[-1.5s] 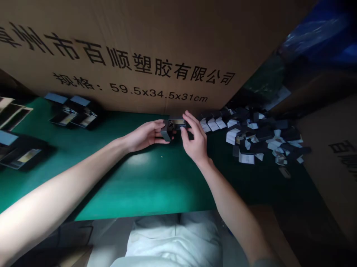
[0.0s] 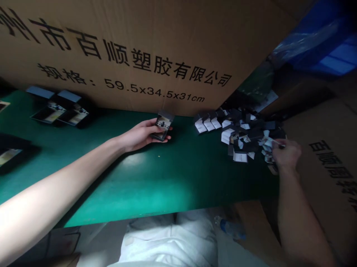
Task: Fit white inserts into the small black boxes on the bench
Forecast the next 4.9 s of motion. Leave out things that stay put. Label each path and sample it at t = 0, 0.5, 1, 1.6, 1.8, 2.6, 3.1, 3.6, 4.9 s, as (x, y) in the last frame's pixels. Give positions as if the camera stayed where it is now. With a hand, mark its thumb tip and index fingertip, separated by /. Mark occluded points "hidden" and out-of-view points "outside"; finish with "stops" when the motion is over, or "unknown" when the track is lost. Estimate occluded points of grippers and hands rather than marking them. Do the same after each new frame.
white folded insert: (278, 144) (195, 134) (165, 130) stops
left hand: (166, 129)/(169, 125) (163, 136)/(168, 123) (170, 138)/(171, 127) (171, 138)/(171, 130) (171, 138)/(170, 130) (168, 134)/(169, 128) stops
right hand: (274, 140)/(277, 145) (200, 131)/(199, 130) (170, 132)/(168, 129) (170, 133)/(162, 130) (171, 132)/(163, 129) (172, 132)/(166, 129) (171, 132)/(164, 129) stops

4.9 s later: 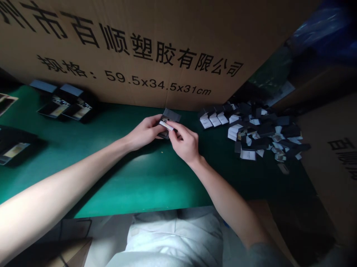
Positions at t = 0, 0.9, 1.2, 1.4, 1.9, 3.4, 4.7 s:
right hand: (172, 128)/(165, 123) (170, 128)/(165, 123) (172, 127)/(167, 124) (172, 126)/(168, 125) (167, 131)/(162, 124) (165, 133)/(168, 119) (164, 133)/(167, 119)

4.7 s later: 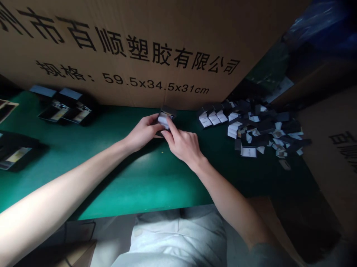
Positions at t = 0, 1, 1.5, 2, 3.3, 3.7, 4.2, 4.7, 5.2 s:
right hand: (163, 133)/(166, 119) (160, 140)/(162, 121) (161, 138)/(161, 118) (160, 140)/(161, 120) (161, 138)/(164, 116) (163, 138)/(165, 118) (162, 138)/(165, 117) (163, 139)/(166, 117) (160, 140)/(168, 117)

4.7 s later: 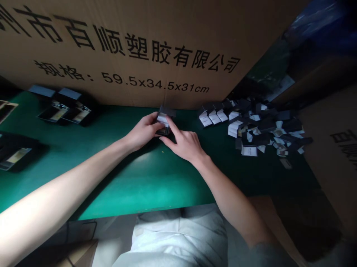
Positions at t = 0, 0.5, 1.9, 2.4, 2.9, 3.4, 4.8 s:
left hand: (168, 125)/(167, 120) (168, 125)/(168, 119) (170, 122)/(173, 121) (171, 123)/(174, 123) (170, 124)/(174, 122) (171, 122)/(175, 123) (170, 123)/(172, 118)

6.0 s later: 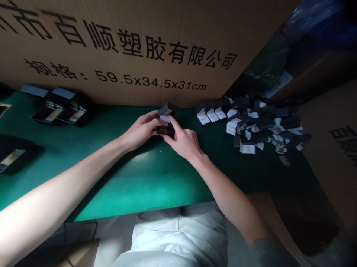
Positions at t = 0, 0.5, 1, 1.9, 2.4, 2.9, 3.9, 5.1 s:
left hand: (168, 122)/(169, 117) (168, 122)/(171, 116) (169, 122)/(171, 116) (168, 121)/(173, 118) (169, 123)/(174, 120) (168, 123)/(175, 120) (162, 110)/(167, 120) (167, 115)/(169, 119)
right hand: (165, 135)/(168, 116) (166, 135)/(168, 116) (164, 134)/(170, 116) (163, 137)/(165, 116) (163, 137)/(162, 116) (163, 138)/(162, 117) (162, 135)/(161, 122) (159, 140)/(160, 127)

